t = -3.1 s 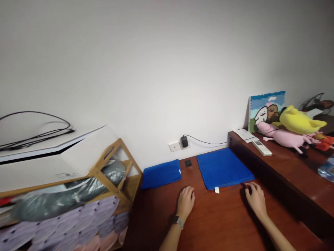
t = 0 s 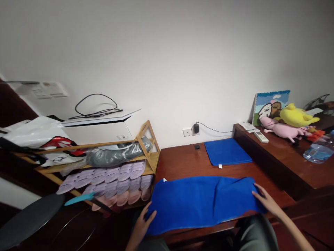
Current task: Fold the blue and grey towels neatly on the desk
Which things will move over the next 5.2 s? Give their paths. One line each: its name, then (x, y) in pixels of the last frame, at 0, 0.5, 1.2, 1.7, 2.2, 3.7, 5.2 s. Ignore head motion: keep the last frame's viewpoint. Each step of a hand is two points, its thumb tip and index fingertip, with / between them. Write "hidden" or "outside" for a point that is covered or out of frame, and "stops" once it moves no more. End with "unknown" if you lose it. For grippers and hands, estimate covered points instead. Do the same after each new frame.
blue towel: (204, 202) (204, 203) (206, 190) (207, 197) stops
left hand: (154, 210)/(152, 203) (152, 215)/(152, 212) (127, 178)/(128, 181) (158, 170)/(159, 169) (163, 197)/(162, 188) (169, 185)/(168, 177) (167, 183)/(166, 175)
right hand: (254, 191)/(253, 183) (262, 200)/(258, 198) (287, 164)/(284, 161) (252, 162)/(252, 159) (243, 196)/(242, 186) (229, 174)/(229, 168) (234, 175)/(236, 168)

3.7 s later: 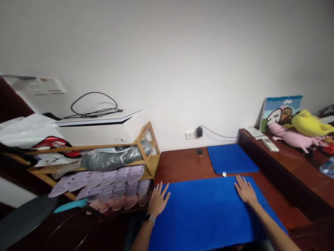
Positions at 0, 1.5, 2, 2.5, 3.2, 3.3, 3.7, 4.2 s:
left hand: (169, 192)/(168, 183) (167, 189)/(166, 180) (167, 188)/(165, 180) (175, 191)/(175, 182) (176, 189)/(176, 180) (186, 187)/(185, 177) (207, 188)/(206, 178) (164, 191)/(163, 182)
right hand: (234, 183)/(234, 176) (239, 184)/(241, 177) (242, 182)/(244, 176) (185, 191)/(185, 181) (243, 183)/(246, 176) (236, 182)/(237, 175) (218, 185)/(217, 176) (216, 184)/(216, 176)

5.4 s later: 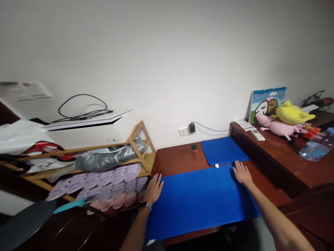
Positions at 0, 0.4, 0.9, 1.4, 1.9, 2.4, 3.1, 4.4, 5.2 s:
blue towel: (201, 199) (201, 199) (201, 199) (201, 199) (201, 199) (201, 199) (201, 199) (200, 197) (174, 211)
left hand: (163, 183)/(162, 175) (186, 200)/(186, 189) (170, 213)/(170, 200) (162, 216)/(162, 203) (160, 216)/(160, 203) (159, 203)/(160, 195) (164, 186)/(164, 178) (266, 220)/(267, 214) (145, 238)/(148, 239)
right hand: (233, 168)/(235, 163) (189, 201)/(188, 190) (189, 205)/(189, 192) (247, 198)/(248, 188) (189, 199)/(189, 187) (237, 184)/(240, 176) (237, 172)/(239, 165) (239, 163)/(238, 164) (159, 176)/(156, 177)

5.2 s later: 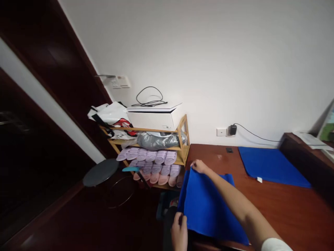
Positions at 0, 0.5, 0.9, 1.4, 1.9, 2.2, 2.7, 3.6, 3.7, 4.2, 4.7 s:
blue towel: (211, 204) (205, 202) (203, 202) (201, 191) (250, 191) (252, 197) (225, 200) (222, 200) (224, 201) (225, 180) (223, 166)
left hand: (185, 216)/(186, 217) (175, 221)/(177, 221) unknown
right hand: (195, 166)/(193, 166) (188, 173)/(185, 174) (185, 171)/(184, 171) (221, 153)/(216, 150) (276, 148)/(268, 145) (237, 147)/(235, 146) (237, 202)/(233, 197) (259, 231)/(258, 220) (263, 221)/(261, 213) (260, 170)/(258, 170) (260, 175)/(257, 175)

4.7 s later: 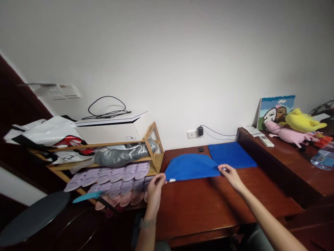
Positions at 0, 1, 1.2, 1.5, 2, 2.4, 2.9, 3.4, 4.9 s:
blue towel: (192, 167) (196, 197) stops
left hand: (165, 175)/(164, 175) (173, 213)/(176, 211) (188, 193)/(193, 190) (208, 180)/(210, 175) (184, 177)/(181, 171) (178, 177)/(176, 170) (212, 179)/(209, 171) (180, 178)/(178, 171) (197, 188)/(195, 176)
right hand: (219, 168)/(218, 169) (222, 194)/(218, 192) (210, 176)/(209, 170) (210, 177)/(208, 169) (208, 176)/(209, 169) (208, 176)/(210, 168) (210, 179)/(210, 171) (209, 178)/(210, 170) (211, 187)/(212, 178)

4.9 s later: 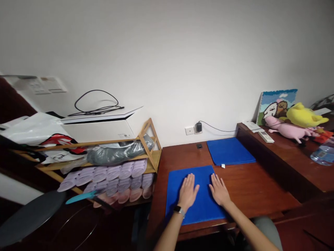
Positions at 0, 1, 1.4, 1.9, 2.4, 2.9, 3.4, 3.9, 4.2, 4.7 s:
left hand: (196, 185)/(193, 174) (177, 195)/(172, 185) (217, 208)/(214, 192) (177, 216)/(171, 203) (173, 239)/(177, 223) (175, 224)/(177, 220) (172, 236)/(177, 227) (177, 228)/(180, 218) (211, 197)/(210, 186) (178, 187)/(174, 178)
right hand: (210, 184)/(211, 175) (214, 200)/(215, 188) (214, 203)/(214, 191) (214, 202)/(215, 189) (216, 212)/(217, 197) (216, 212)/(217, 198) (216, 212)/(217, 197) (215, 202)/(216, 189) stops

